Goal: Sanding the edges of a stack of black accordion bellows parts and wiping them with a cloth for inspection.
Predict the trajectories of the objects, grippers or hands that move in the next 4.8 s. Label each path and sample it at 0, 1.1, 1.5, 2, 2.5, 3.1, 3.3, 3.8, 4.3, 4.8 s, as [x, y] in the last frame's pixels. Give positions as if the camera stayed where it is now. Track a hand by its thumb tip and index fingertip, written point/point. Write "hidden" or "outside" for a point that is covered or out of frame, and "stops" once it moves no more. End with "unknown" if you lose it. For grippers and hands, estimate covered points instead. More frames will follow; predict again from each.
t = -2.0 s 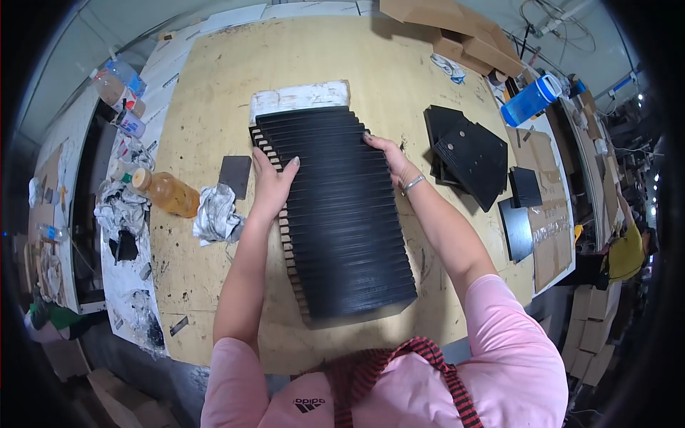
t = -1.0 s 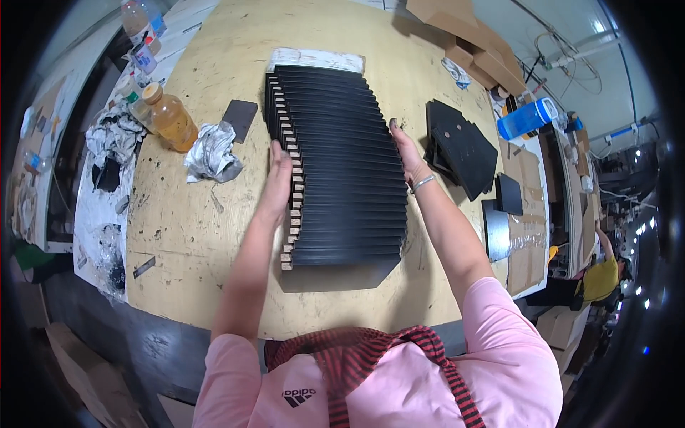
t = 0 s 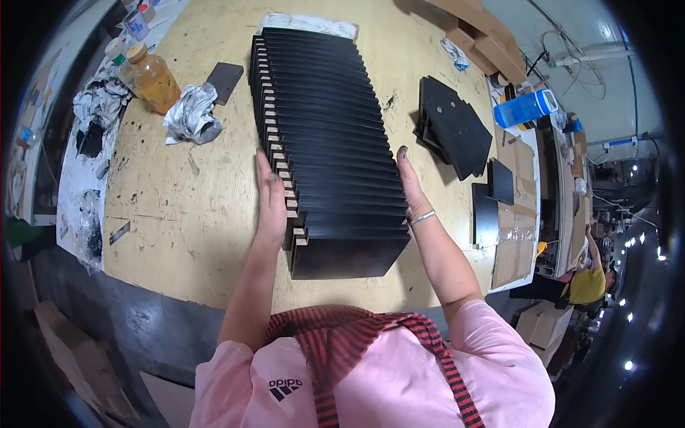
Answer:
stack of black panels: [330, 144] [336, 142] [335, 137] [335, 139] [333, 139] [339, 141] [337, 142] [340, 144] [346, 135] [342, 138]
left hand: [260, 169]/[265, 151] [261, 85]/[262, 83] [199, 68]/[208, 68] [269, 72]/[254, 67] [251, 106]/[248, 89] [248, 143]/[281, 129] [263, 180]/[268, 154] [339, 257]/[285, 205] [296, 206]/[259, 175] [306, 197]/[277, 167]
right hand: [400, 142]/[369, 149] [383, 64]/[360, 78] [371, 59]/[350, 70] [371, 64]/[351, 74] [398, 69]/[370, 81] [399, 103]/[372, 110] [424, 137]/[395, 131] [389, 256]/[397, 211] [395, 244]/[401, 211] [422, 227]/[406, 206]

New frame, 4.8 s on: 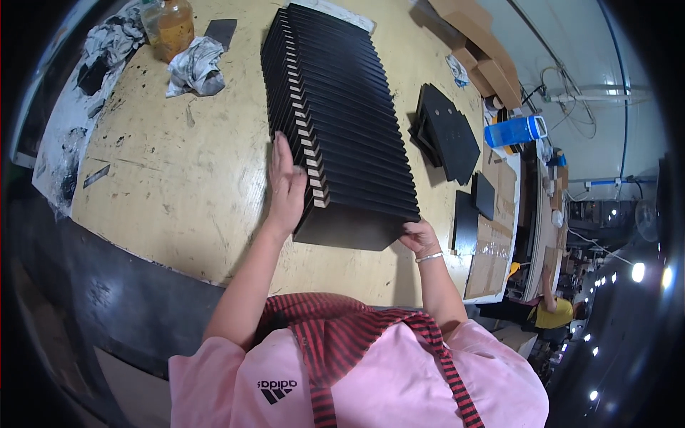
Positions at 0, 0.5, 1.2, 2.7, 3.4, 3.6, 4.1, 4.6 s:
stack of black panels: [345, 120] [345, 123] [346, 116] [350, 119] [353, 124] [350, 124] [349, 132] [353, 133]
left hand: [301, 168]/[276, 135] [274, 119]/[254, 100] [297, 97]/[274, 80] [278, 103]/[263, 83] [315, 145]/[294, 115] [318, 218]/[281, 170] [347, 236]/[309, 177] [331, 240]/[299, 173]
right hand: [407, 223]/[392, 201] [417, 111]/[386, 114] [395, 94]/[379, 99] [415, 71]/[388, 79] [412, 132]/[395, 134] [430, 211]/[419, 164] [404, 236]/[402, 206] [428, 195]/[405, 183]

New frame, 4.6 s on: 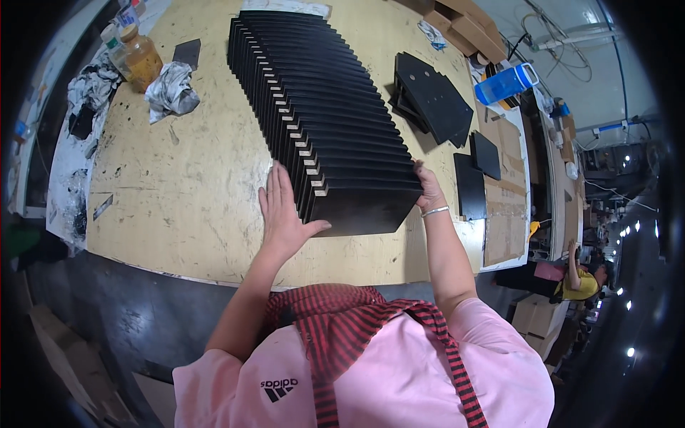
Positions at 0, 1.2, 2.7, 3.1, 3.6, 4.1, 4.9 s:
stack of black panels: [326, 116] [326, 110] [317, 111] [324, 117] [321, 118] [334, 133] [333, 131]
small folded grey sandpaper: hidden hidden [265, 196] [284, 200] [300, 201] [294, 207] [301, 194]
left hand: [326, 225]/[280, 165] [299, 153]/[266, 129] [261, 204]/[266, 185] [283, 211]/[292, 195] [307, 209]/[300, 192] [303, 216]/[295, 204] [303, 200]/[299, 182]
right hand: [417, 162]/[394, 155] [401, 147]/[385, 135] [373, 173]/[377, 142] [367, 172]/[373, 142] [363, 170]/[370, 139] [357, 166]/[366, 137] [359, 166]/[365, 138]

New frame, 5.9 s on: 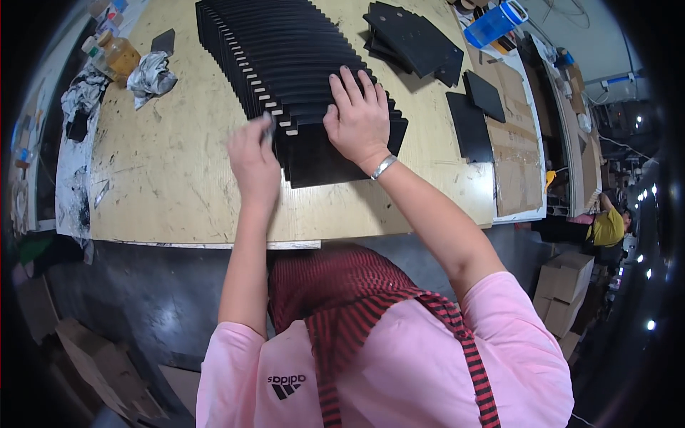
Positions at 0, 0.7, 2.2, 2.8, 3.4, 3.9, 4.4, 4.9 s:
stack of black panels: [300, 75] [300, 75] [298, 71] [290, 74] [288, 70] [285, 70] [282, 70] [289, 70]
small folded grey sandpaper: [268, 128] [286, 176] [259, 145] [256, 139] [252, 109] [252, 119] [244, 103] [250, 111]
left hand: [264, 138]/[268, 120] [290, 178]/[285, 169] [260, 141]/[256, 127] [253, 139]/[254, 118] [255, 115]/[251, 100] [255, 125]/[249, 115] [245, 111]/[246, 92] [254, 117]/[253, 99]
right hand: [331, 108]/[334, 80] [335, 106]/[334, 75] [344, 114]/[342, 81] stops

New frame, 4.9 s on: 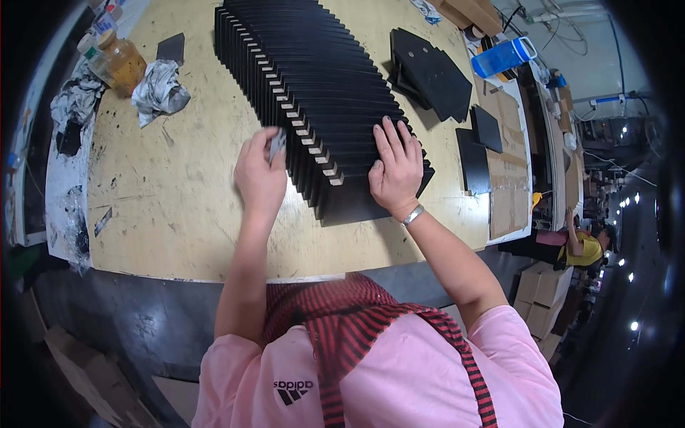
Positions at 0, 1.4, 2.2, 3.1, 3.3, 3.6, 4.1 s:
small folded grey sandpaper: [276, 144] [264, 110] [266, 129] [252, 89] [259, 127] [253, 111] [244, 109]
left hand: [281, 151]/[280, 132] [266, 117]/[262, 101] [261, 136]/[265, 119] [253, 99]/[249, 79] [261, 131]/[256, 117] [255, 115]/[248, 105] [247, 114]/[241, 104]
right hand: [377, 161]/[377, 125] [372, 161]/[372, 125] [377, 154]/[383, 118] [354, 88]/[351, 76] [356, 87]/[357, 75] [352, 88]/[351, 78] [341, 54]/[339, 56]

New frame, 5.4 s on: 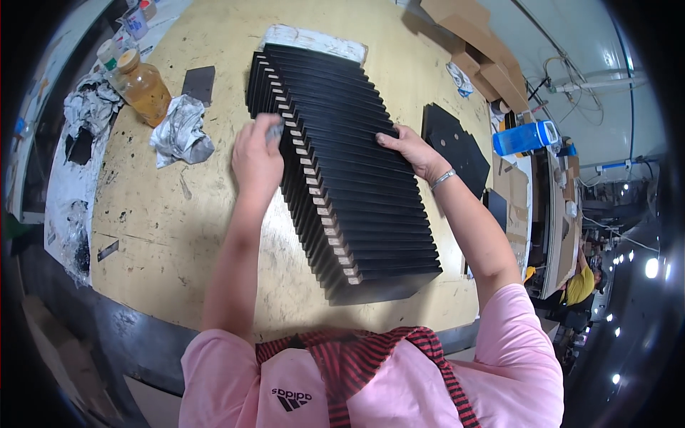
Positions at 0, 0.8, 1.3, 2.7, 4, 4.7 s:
small folded grey sandpaper: [275, 132] [276, 143] [263, 155] [256, 76] [250, 102] [254, 99]
left hand: [272, 140]/[276, 121] [269, 151]/[277, 133] [259, 161]/[267, 142] [259, 81]/[251, 72] [248, 97]/[245, 90] [253, 102]/[248, 96]
right hand: [374, 136]/[371, 133] [368, 118]/[363, 119] [378, 110]/[368, 118] [357, 96]/[350, 100] unknown

